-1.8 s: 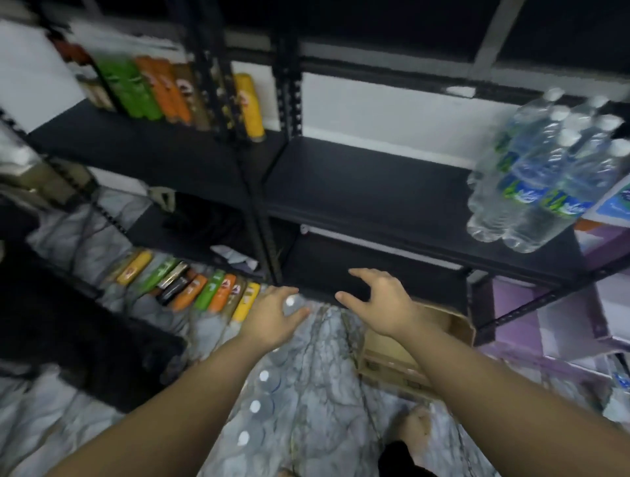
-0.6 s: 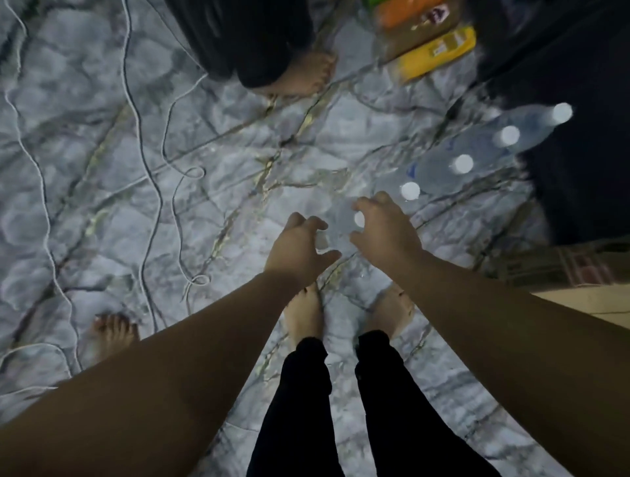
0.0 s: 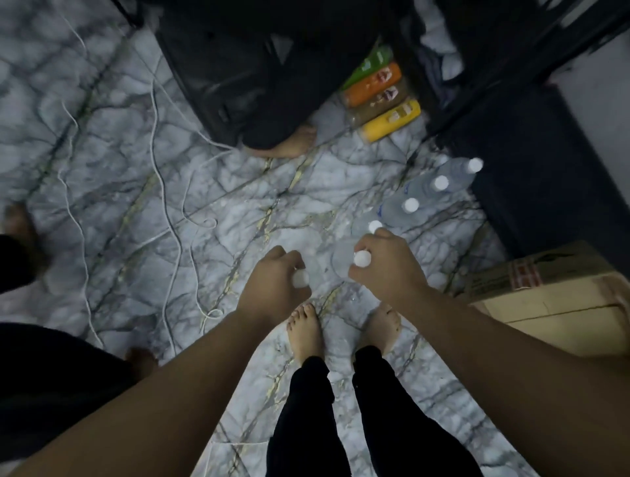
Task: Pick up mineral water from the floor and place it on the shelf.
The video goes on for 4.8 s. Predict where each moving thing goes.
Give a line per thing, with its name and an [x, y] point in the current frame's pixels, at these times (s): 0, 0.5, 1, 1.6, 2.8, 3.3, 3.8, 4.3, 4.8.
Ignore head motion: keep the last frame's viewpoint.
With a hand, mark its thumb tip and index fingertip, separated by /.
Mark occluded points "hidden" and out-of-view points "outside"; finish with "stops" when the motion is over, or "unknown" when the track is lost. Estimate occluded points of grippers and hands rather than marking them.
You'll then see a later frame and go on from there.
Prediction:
left hand: [301, 289]/[299, 276] [384, 373]/[395, 344] unknown
right hand: [356, 270]/[360, 259] [604, 374]/[625, 333] unknown

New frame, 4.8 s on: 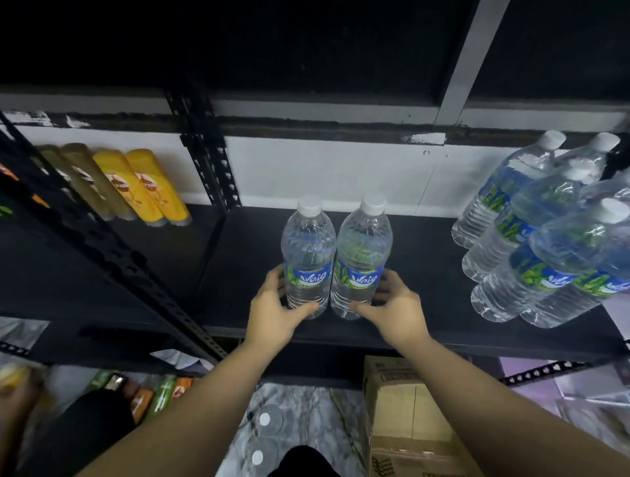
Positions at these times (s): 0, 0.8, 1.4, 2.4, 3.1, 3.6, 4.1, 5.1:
clear water bottle with white cap: [308, 261] [292, 214] [280, 175] [281, 169] [283, 174] stops
clear water bottle with white cap: [361, 261] [341, 215] [326, 177] [325, 172] [321, 178] stops
left hand: [318, 308]/[290, 267] [298, 259]/[283, 230] [287, 222]/[275, 204] [287, 220]/[276, 200] [269, 366]/[254, 345] outside outside outside
right hand: [351, 307]/[369, 272] [329, 260]/[342, 233] [317, 226]/[330, 204] [313, 221]/[328, 205] [304, 356]/[308, 338] outside/[265, 473] outside outside

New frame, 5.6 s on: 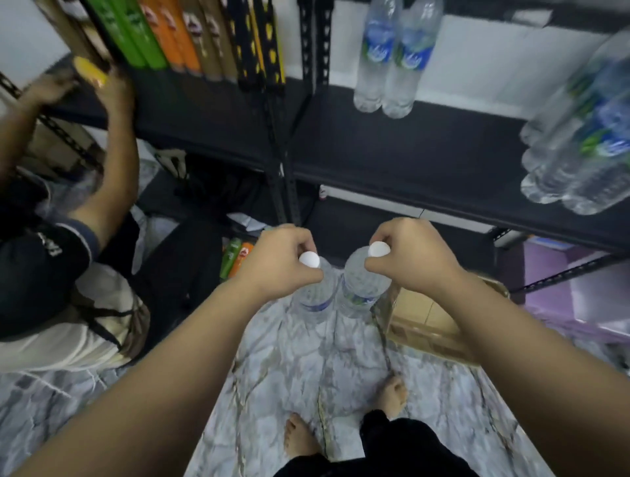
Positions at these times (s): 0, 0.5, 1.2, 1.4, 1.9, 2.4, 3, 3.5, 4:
clear water bottle with white cap: [314, 290] [384, 201] [388, 110] [379, 105] [375, 107] [374, 110] [369, 107] [370, 74] [371, 74]
clear water bottle with white cap: [364, 282] [433, 199] [433, 119] [421, 116] [420, 118] [417, 121] [410, 117] [407, 87] [407, 87]
left hand: [316, 274]/[312, 264] [392, 172]/[390, 160] [408, 61]/[406, 50] [397, 59]/[394, 45] [391, 84]/[390, 54] [397, 95]/[384, 47] [388, 87]/[378, 47] [389, 49]/[381, 12] [388, 51]/[383, 11]
right hand: [372, 261]/[374, 255] [454, 163]/[454, 155] [453, 59]/[454, 52] [437, 61]/[439, 50] [431, 79]/[440, 64] [416, 93]/[442, 61] [406, 94]/[429, 55] [400, 58]/[424, 25] [403, 64]/[424, 26]

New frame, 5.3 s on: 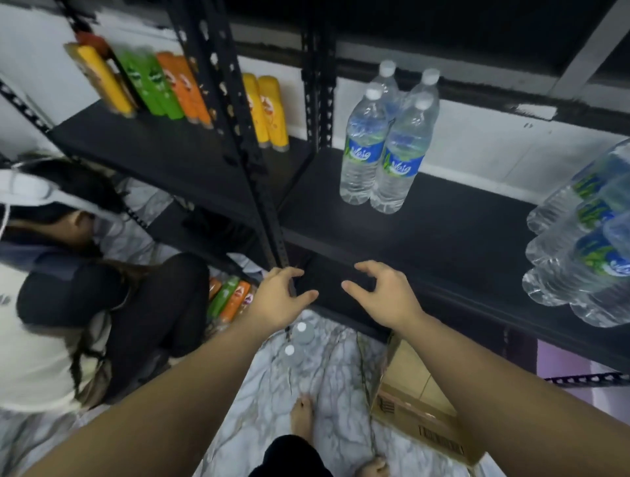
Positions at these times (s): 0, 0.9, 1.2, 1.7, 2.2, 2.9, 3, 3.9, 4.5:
clear water bottle with white cap: [293, 354] [285, 353] [288, 354] [276, 351] [285, 349] [352, 313] [360, 297] [445, 214] [448, 213]
clear water bottle with white cap: [304, 331] [298, 333] [300, 334] [303, 342] [332, 340] [403, 327] [410, 311] [487, 234] [488, 233]
left hand: [320, 292]/[304, 275] [292, 357]/[289, 346] [288, 359]/[288, 354] [274, 357]/[271, 355] [283, 349]/[283, 338] [350, 291]/[352, 280] [363, 269]/[364, 259] [465, 186]/[474, 169] [474, 172]/[469, 159]
right hand: [344, 282]/[354, 265] [296, 339]/[298, 324] [303, 335]/[304, 331] [305, 340]/[307, 336] [335, 336]/[339, 329] [413, 304]/[424, 298] [422, 284]/[436, 278] [509, 196]/[525, 188] [510, 187]/[528, 192]

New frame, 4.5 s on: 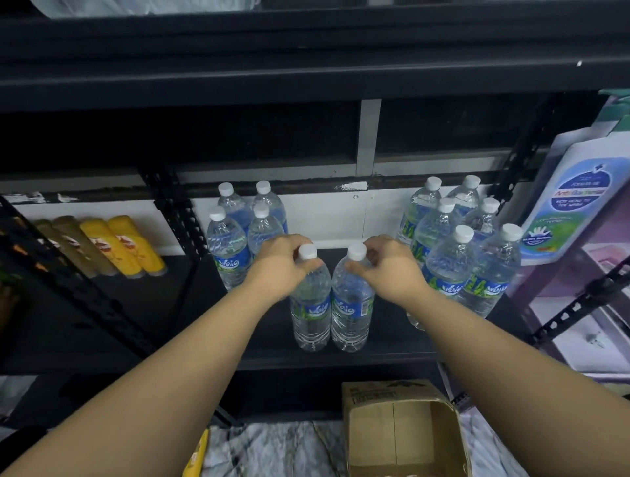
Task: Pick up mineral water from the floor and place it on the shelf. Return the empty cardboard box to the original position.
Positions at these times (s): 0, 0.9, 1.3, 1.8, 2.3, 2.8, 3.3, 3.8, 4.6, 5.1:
clear water bottle with white cap: [311, 300] [285, 296] [233, 290] [226, 287] [227, 287] [225, 287] [227, 288] [225, 287] [222, 281] [222, 281]
clear water bottle with white cap: [352, 300] [330, 296] [280, 294] [274, 290] [275, 290] [273, 289] [276, 289] [277, 290] [268, 293] [268, 293]
left hand: [316, 260]/[310, 249] [289, 271]/[276, 250] [232, 269]/[219, 248] [219, 268]/[212, 243] [220, 267]/[212, 241] [218, 267]/[213, 239] [219, 266]/[213, 240] [215, 264]/[208, 236] [251, 332]/[241, 298] [385, 464]/[366, 418]
right hand: [346, 263]/[361, 261] [307, 262]/[316, 255] [253, 254]/[263, 249] [251, 253]/[258, 246] [250, 254]/[259, 244] [247, 253]/[258, 245] [252, 254]/[261, 243] [250, 257]/[262, 241] [288, 324]/[312, 295] [449, 470]/[463, 438]

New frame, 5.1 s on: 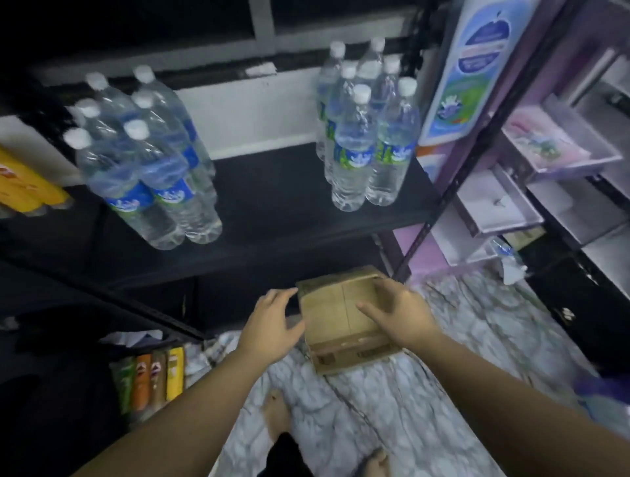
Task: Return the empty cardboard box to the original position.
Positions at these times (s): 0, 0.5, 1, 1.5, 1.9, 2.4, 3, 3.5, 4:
open brown cardboard box: [349, 320] [349, 320] [349, 317] [347, 321] [358, 336] [387, 339] [493, 347] [578, 347] [584, 329]
left hand: [309, 313]/[295, 286] [316, 337]/[301, 321] [317, 341]/[298, 331] [310, 332]/[308, 327] [308, 330]/[306, 325] [320, 312]/[319, 302] [448, 288]/[445, 274] [564, 270]/[560, 261] [587, 248]/[584, 244]
right hand: [358, 302]/[374, 282] [373, 325]/[387, 317] [384, 317]/[397, 311] [401, 309]/[394, 307] [414, 309]/[407, 304] [473, 329]/[469, 321] outside outside outside

